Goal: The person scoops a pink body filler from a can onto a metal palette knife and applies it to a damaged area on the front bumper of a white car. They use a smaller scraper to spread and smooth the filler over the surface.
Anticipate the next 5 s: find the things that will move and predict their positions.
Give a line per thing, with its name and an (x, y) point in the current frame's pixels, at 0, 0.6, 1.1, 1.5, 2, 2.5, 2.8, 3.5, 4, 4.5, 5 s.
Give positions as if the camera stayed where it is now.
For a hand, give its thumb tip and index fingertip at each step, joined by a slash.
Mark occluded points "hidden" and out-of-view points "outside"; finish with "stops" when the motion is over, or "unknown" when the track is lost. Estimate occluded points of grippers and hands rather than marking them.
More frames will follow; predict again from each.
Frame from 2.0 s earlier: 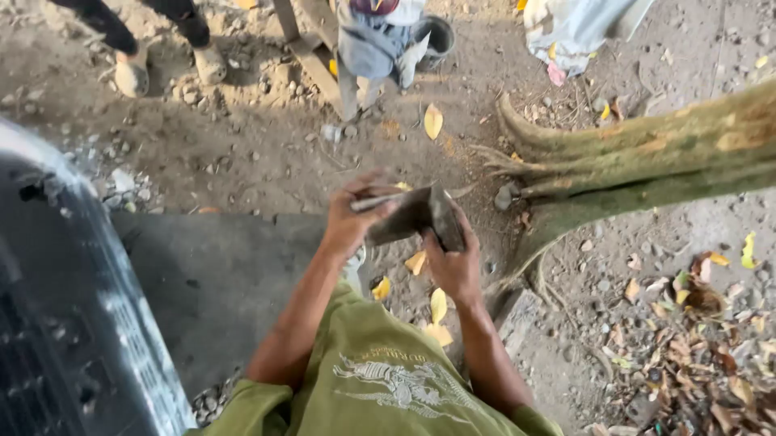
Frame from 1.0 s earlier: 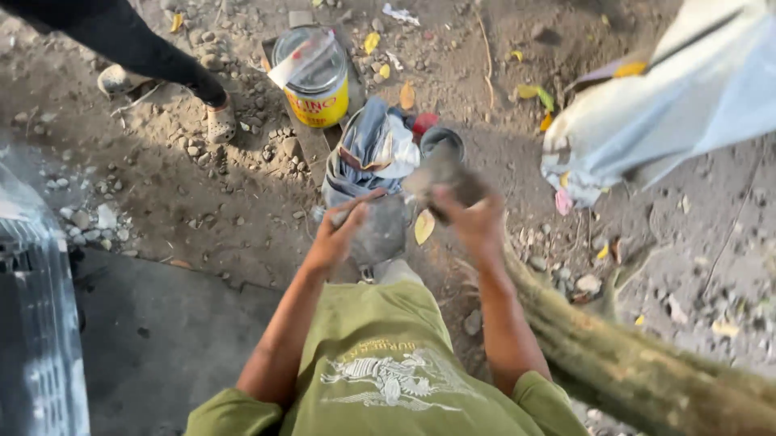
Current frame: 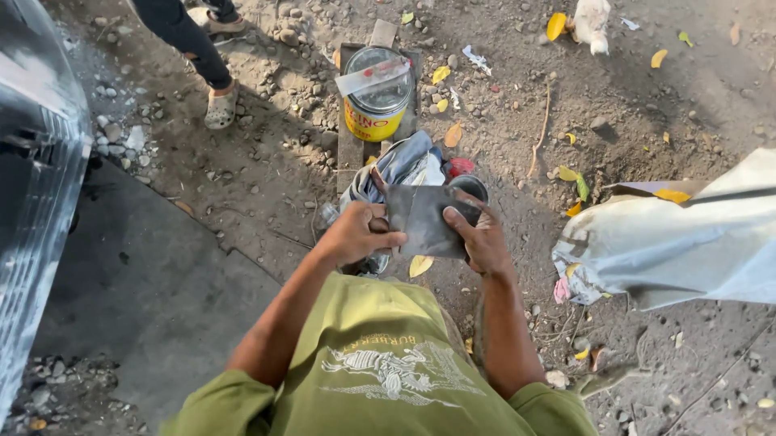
square metal palette plate: (398, 211) (405, 256) hidden hidden hidden hidden hidden (324, 168) (320, 137) (321, 130) (295, 260)
metal scraper with black grip: (434, 222) (441, 263) (489, 322) (447, 155) (429, 162) (435, 160) (425, 106) (425, 136) (395, 185) (441, 272) (435, 139)
round metal can lid: (377, 81) (377, 81) (377, 81) (377, 81) (377, 81) (377, 81) (383, 86) (397, 122) (396, 152) stops
white tube of red hardener: (372, 75) (372, 75) (372, 75) (372, 75) (375, 110) (393, 167) (393, 167) (393, 167) hidden hidden hidden
left hand: (400, 233)/(400, 222) (399, 254)/(397, 207) (316, 310)/(318, 300) (324, 324)/(324, 327) (319, 312)/(339, 320) (306, 344)/(305, 327) (352, 176)/(336, 143) (312, 162)/(306, 157) (317, 143)/(305, 137) (324, 156)/(319, 147) (309, 273)/(293, 253)
right hand: (450, 212)/(451, 196) (441, 247)/(434, 233) (474, 307)/(468, 301) (431, 111)/(435, 130) (396, 134)/(399, 109) (422, 143)/(426, 138) (406, 76)/(417, 69) (418, 136)/(418, 129) (401, 189)/(405, 184) (443, 272)/(443, 250) (436, 143)/(444, 126)

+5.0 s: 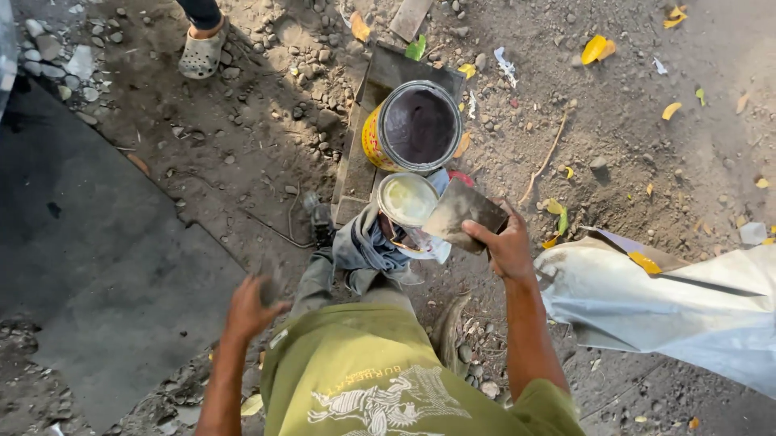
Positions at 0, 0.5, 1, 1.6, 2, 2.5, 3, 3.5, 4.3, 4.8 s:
square metal palette plate: (268, 287) hidden hidden (396, 189) (395, 186) (355, 136) (437, 110) (428, 113) (366, 119) (326, 146)
metal scraper with black grip: (466, 217) (424, 336) (491, 330) (424, 119) (432, 120) (445, 122) (482, 138) (483, 143) (445, 134) (453, 126)
left hand: (282, 305)/(266, 278) (280, 337)/(270, 295) (302, 323)/(302, 315) (393, 191)/(392, 188) (396, 191)/(389, 191) (356, 140)/(357, 135) (435, 100)/(443, 101) (419, 118)/(422, 103) (348, 115)/(356, 113) (305, 141)/(319, 142)
right hand: (467, 227)/(479, 202) (423, 341)/(419, 329) (479, 330)/(475, 319) (423, 124)/(433, 120) (421, 127)/(426, 121) (454, 135)/(458, 117) (490, 161)/(480, 132) (489, 153)/(473, 125) (439, 141)/(433, 116) (414, 134)/(409, 124)

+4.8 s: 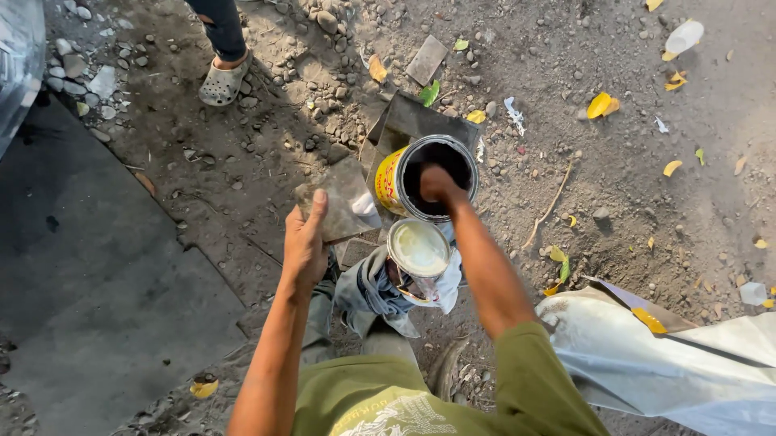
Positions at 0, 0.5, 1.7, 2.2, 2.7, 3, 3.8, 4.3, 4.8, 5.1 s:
square metal palette plate: (339, 201) (390, 178) (449, 184) (425, 230) (380, 245) (348, 252) (338, 264) (332, 335) outside outside
metal scraper with black grip: (469, 187) (477, 179) (467, 221) (501, 236) (423, 211) (385, 220) (374, 225) (356, 289) (335, 402) outside
round metal can lid: (418, 247) (418, 247) (418, 247) (418, 247) (423, 252) (489, 238) (437, 188) stops
white tube of red hardener: hidden hidden hidden hidden hidden (417, 275) (417, 275) (421, 270) outside outside
left hand: (319, 196)/(333, 196) (399, 177)/(392, 173) (444, 191)/(447, 160) (414, 223)/(425, 218) (366, 236)/(373, 238) (333, 250)/(340, 248) (321, 263)/(331, 260) (313, 338)/(323, 323) outside outside
right hand: (424, 183)/(420, 173) (485, 199)/(486, 183) (472, 243)/(447, 224) (492, 251)/(494, 224) (442, 261)/(445, 261) (488, 258)/(496, 256) (427, 253)/(433, 241) (427, 288)/(442, 267) (409, 408)/(427, 388) outside

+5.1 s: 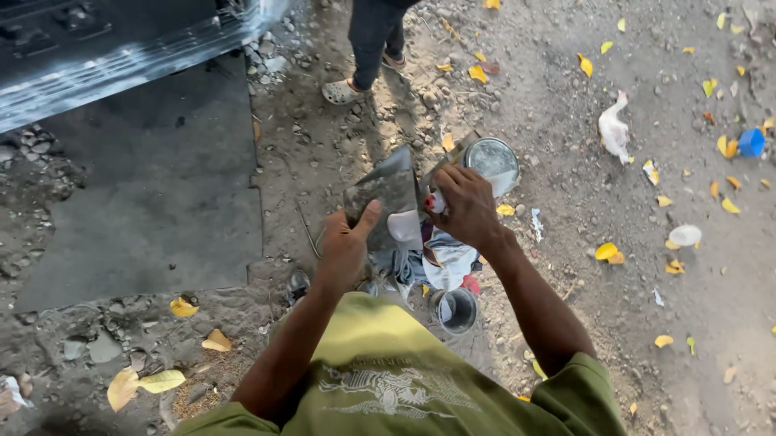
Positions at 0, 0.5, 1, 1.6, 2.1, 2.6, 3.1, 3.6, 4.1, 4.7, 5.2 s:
square metal palette plate: (383, 212) (355, 215) (344, 215) (355, 203) (391, 193) (417, 176) (414, 177) (374, 198) (352, 216) (211, 284) (86, 326)
metal scraper with black grip: (395, 163) (365, 163) (356, 165) (365, 150) (393, 147) (420, 132) (416, 133) (368, 157) (377, 165) (261, 195) (185, 237)
white tube of red hardener: (436, 202) (399, 201) (384, 203) (471, 176) (484, 160) (510, 145) (514, 147) (490, 147) (490, 167) stops
left hand: (374, 205)/(382, 215) (348, 208)/(355, 226) (335, 212)/(343, 218) (345, 200)/(352, 206) (381, 185)/(386, 191) (414, 171)/(412, 176) (409, 174)/(409, 179) (361, 192)/(365, 211) (333, 213)/(341, 208) (179, 286)/(192, 274) (57, 342)/(68, 333)
right hand: (426, 200)/(438, 183) (408, 208)/(408, 190) (397, 210)/(390, 193) (431, 177)/(439, 169) (441, 183)/(437, 155) (455, 167)/(454, 154) (465, 151)/(465, 148) (467, 154)/(477, 132) (403, 141)/(389, 148) (285, 183)/(272, 191) (225, 201)/(155, 200)

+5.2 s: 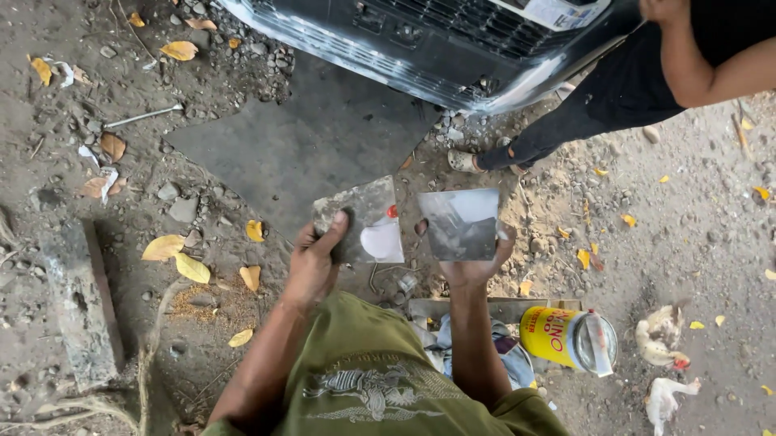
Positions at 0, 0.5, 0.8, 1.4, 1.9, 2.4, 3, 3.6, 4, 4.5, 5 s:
square metal palette plate: (360, 222) (354, 213) (343, 208) (330, 200) (323, 207) (311, 221) (258, 200) (151, 33) outside outside outside
metal scraper with black grip: (460, 224) (403, 217) (395, 244) (373, 230) (393, 240) (369, 228) (302, 216) outside outside outside outside
left hand: (340, 216)/(346, 216) (345, 212)/(357, 220) (334, 205)/(348, 205) (324, 202)/(338, 198) (311, 206)/(324, 204) (297, 217)/(308, 213) (248, 197)/(264, 198) (125, 33)/(140, 35) outside outside outside
right hand: (507, 227)/(473, 193) (396, 235)/(403, 209) (384, 276)/(375, 247) (362, 261)/(354, 234) (379, 260)/(375, 231) (360, 262)/(357, 235) (309, 257)/(294, 236) (214, 24)/outside outside outside outside

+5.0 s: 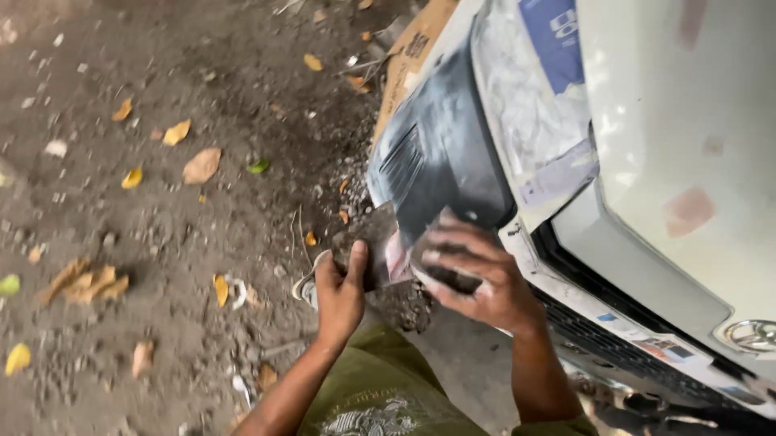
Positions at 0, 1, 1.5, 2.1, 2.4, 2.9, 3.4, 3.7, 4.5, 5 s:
square metal palette plate: (373, 247) outside outside outside (440, 16) outside (445, 23) (451, 15) outside outside
metal scraper with black grip: (443, 260) outside outside outside (455, 8) (446, 16) (478, 21) (452, 17) outside outside
left hand: (359, 245)/(362, 262) outside outside outside/(426, 9) outside/(445, 13) outside (448, 6)/(438, 18) (453, 1)/(437, 20) outside outside
right hand: (426, 303)/(417, 274) (448, 4)/outside outside outside (418, 14)/outside (413, 19)/outside (433, 25)/(465, 3) (414, 13)/outside outside outside

